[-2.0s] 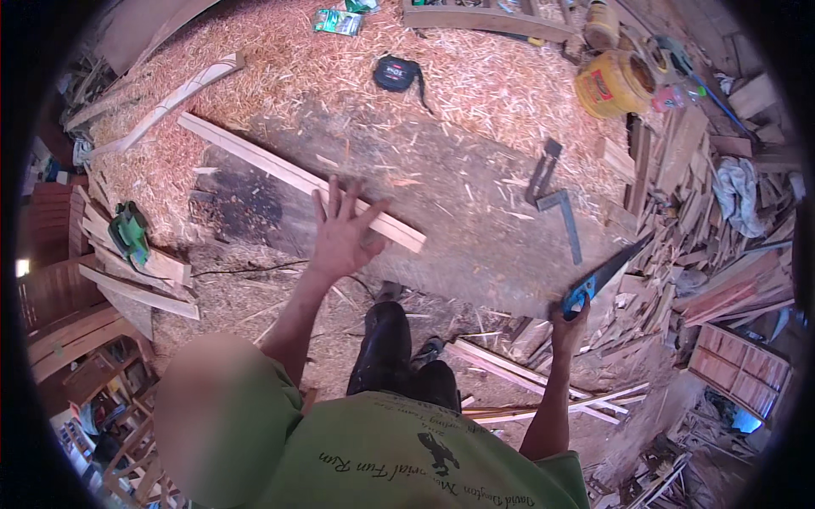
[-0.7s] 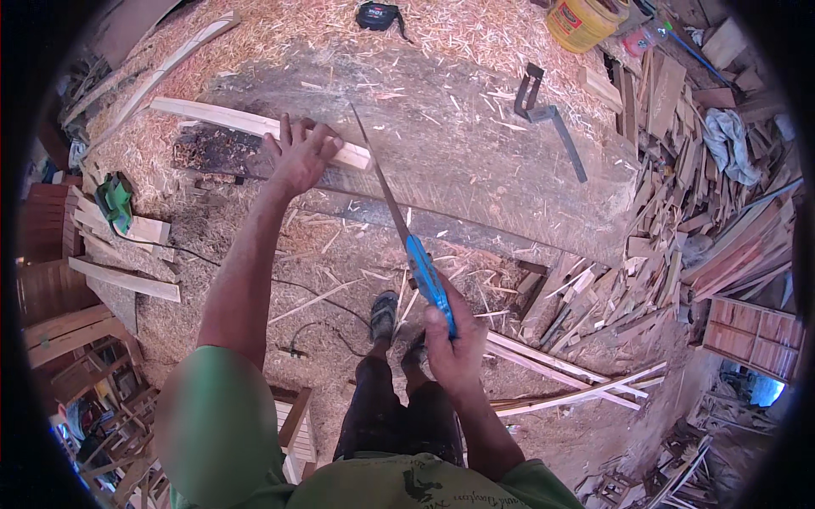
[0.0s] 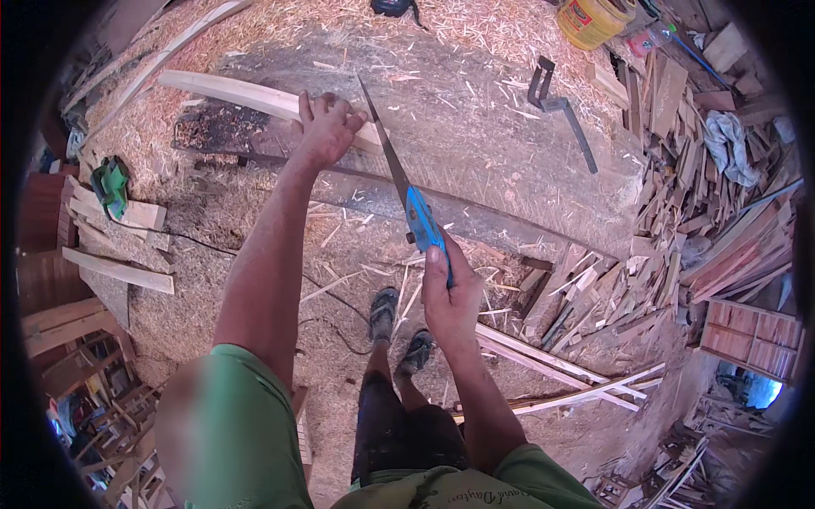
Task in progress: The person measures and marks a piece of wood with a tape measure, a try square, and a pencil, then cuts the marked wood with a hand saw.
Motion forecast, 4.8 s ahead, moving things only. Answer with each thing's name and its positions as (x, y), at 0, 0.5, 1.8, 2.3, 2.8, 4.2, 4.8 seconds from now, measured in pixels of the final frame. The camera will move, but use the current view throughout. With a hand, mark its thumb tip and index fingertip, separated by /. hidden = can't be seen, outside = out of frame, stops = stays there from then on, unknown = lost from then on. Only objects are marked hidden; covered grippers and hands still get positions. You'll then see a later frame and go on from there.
blue-handled hand saw: (401, 182) (401, 187) (398, 155) (391, 153) (388, 142) (399, 179) (400, 151)
right hand: (434, 255)/(438, 228) (432, 257)/(435, 232) (433, 216)/(431, 201) (430, 218)/(430, 204) (423, 213)/(426, 194) (432, 256)/(433, 238) (424, 219)/(429, 203)

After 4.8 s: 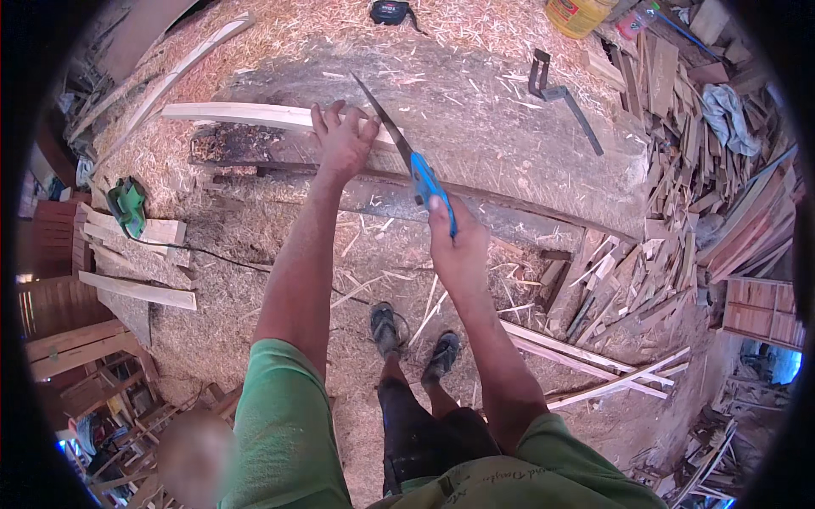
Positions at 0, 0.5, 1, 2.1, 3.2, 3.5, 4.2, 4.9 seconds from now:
blue-handled hand saw: (404, 148) (410, 152) (406, 148) (395, 176) (386, 123) (416, 230) (381, 119) (407, 214)
left hand: (374, 124)/(359, 115) (377, 123)/(363, 115) (375, 124)/(364, 117) (324, 103)/(281, 124) (336, 100)/(284, 121) (320, 108)/(274, 129) (337, 99)/(285, 123) (315, 108)/(272, 129)
right hand: (433, 209)/(436, 195) (437, 219)/(443, 204) (437, 215)/(440, 201) (431, 240)/(436, 219) (414, 187)/(420, 173) (452, 293)/(452, 268) (415, 182)/(422, 169) (436, 269)/(439, 250)

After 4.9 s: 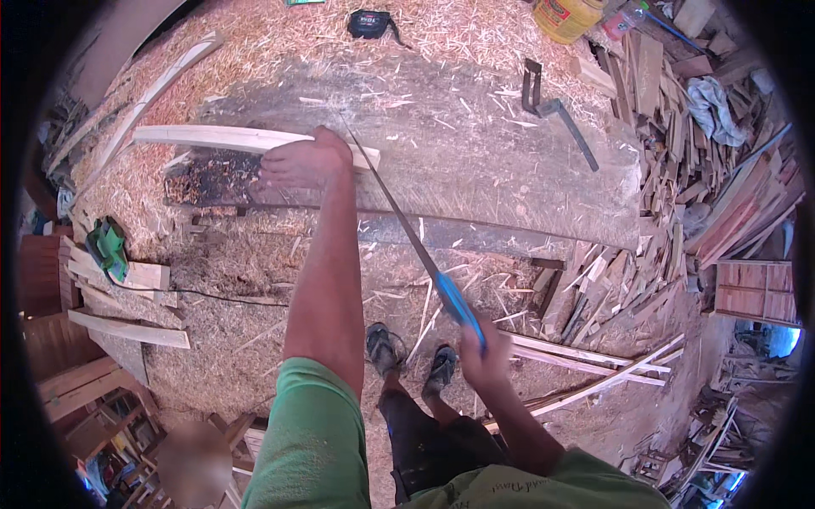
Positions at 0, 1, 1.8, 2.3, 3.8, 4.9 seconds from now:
blue-handled hand saw: (422, 252) (426, 257) (384, 139) (380, 135) (386, 150) (422, 254)
pale wooden strip: (253, 139) (259, 140) (271, 127) (273, 128) (271, 129) (259, 136)
left hand: (310, 127)/(263, 154) (313, 126)/(265, 154) (331, 121)/(276, 147) (331, 123)/(276, 148) (330, 123)/(282, 148) (318, 130)/(265, 154)
right hand: (456, 311)/(457, 288) (460, 319)/(460, 292) (421, 218)/(427, 199) (416, 206)/(421, 190) (414, 219)/(422, 197) (449, 310)/(454, 283)

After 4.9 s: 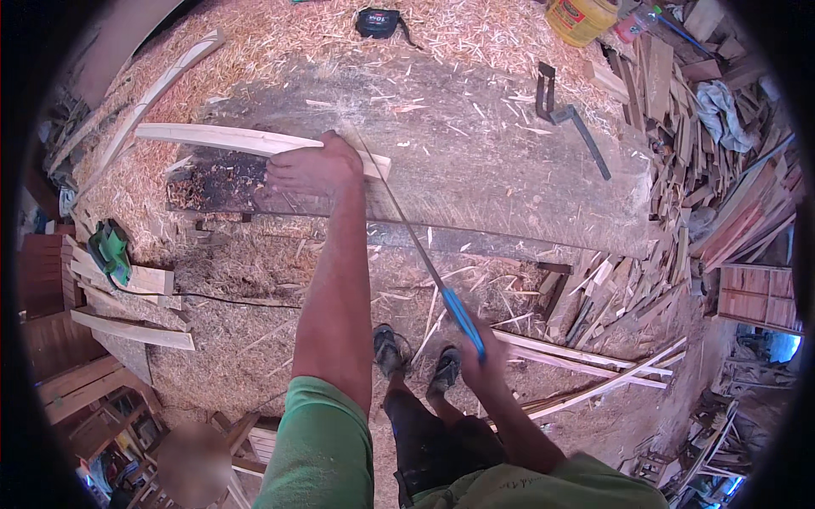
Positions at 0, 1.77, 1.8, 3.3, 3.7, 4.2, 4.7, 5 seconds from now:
blue-handled hand saw: (429, 266) (393, 135) (387, 140) (394, 165) (391, 149) (391, 155) (389, 145) (438, 271)
pale wooden strip: (260, 141) (278, 123) (270, 125) (269, 129) (271, 128) (272, 129) (273, 126) (259, 130)
left hand: (321, 135)/(266, 160) (343, 114)/(285, 143) (337, 117)/(279, 146) (330, 118)/(273, 149) (329, 115)/(272, 145) (334, 116)/(277, 146) (331, 115)/(275, 145) (322, 122)/(267, 152)
right hand: (455, 323)/(461, 296) (418, 198)/(427, 179) (422, 217)/(431, 197) (428, 236)/(435, 215) (424, 227)/(432, 207) (426, 233)/(432, 207) (425, 224)/(429, 204) (468, 330)/(470, 303)

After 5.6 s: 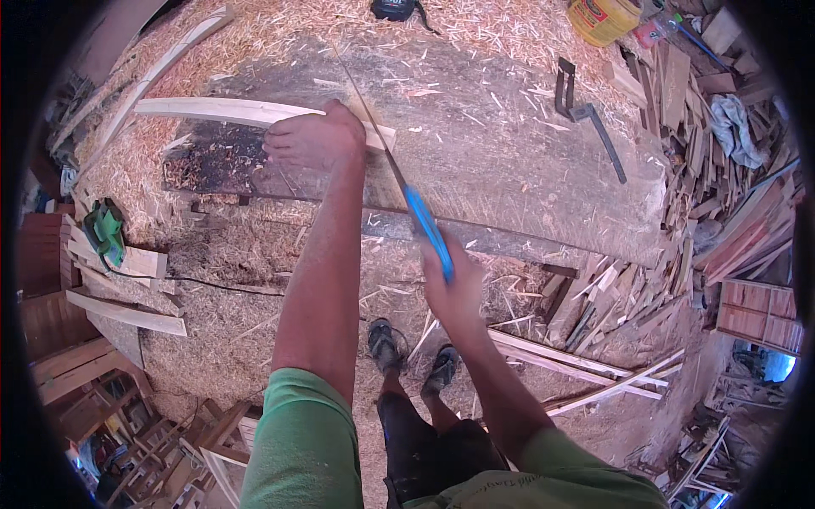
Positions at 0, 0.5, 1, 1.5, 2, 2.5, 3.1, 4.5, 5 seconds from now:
blue-handled hand saw: (399, 176) (393, 172) (393, 168) (383, 148) (384, 153) (383, 147) (388, 144) (379, 145) (382, 134)
right hand: (423, 255)/(431, 231) (428, 256)/(435, 233) (420, 248)/(428, 225) (413, 234)/(422, 210) (417, 239)/(424, 217) (415, 235)/(423, 211) (417, 230)/(425, 212) (415, 229)/(425, 206) (407, 215)/(418, 192)

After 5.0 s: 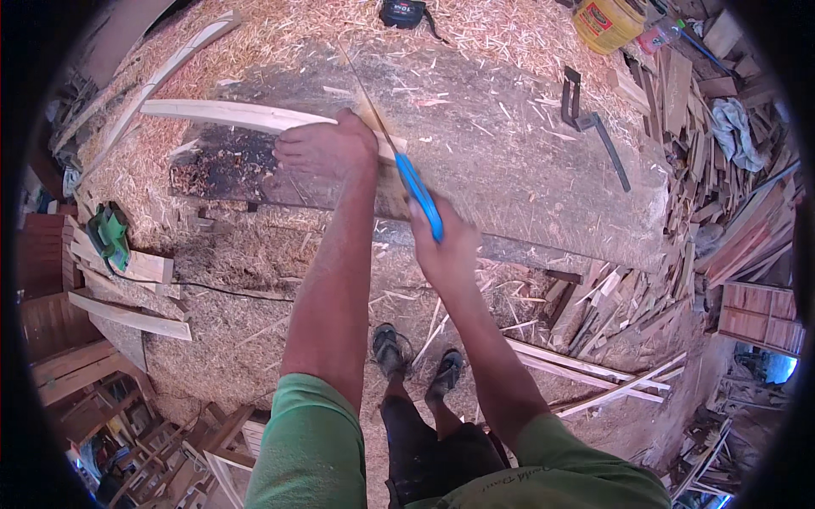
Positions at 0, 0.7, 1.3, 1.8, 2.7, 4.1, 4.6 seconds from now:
blue-handled hand saw: (392, 146) (420, 264) (439, 285) (440, 287) (427, 279) (395, 183) (405, 202)
pale wooden strip: (271, 120) (253, 128) (259, 122) (263, 121) (256, 127) (262, 122) (263, 120)
right hand: (417, 226)/(427, 202) (448, 326)/(454, 300) (456, 347)/(462, 321) (455, 346)/(463, 321) (447, 332)/(454, 307) (424, 260)/(433, 240) (432, 279)/(440, 259)

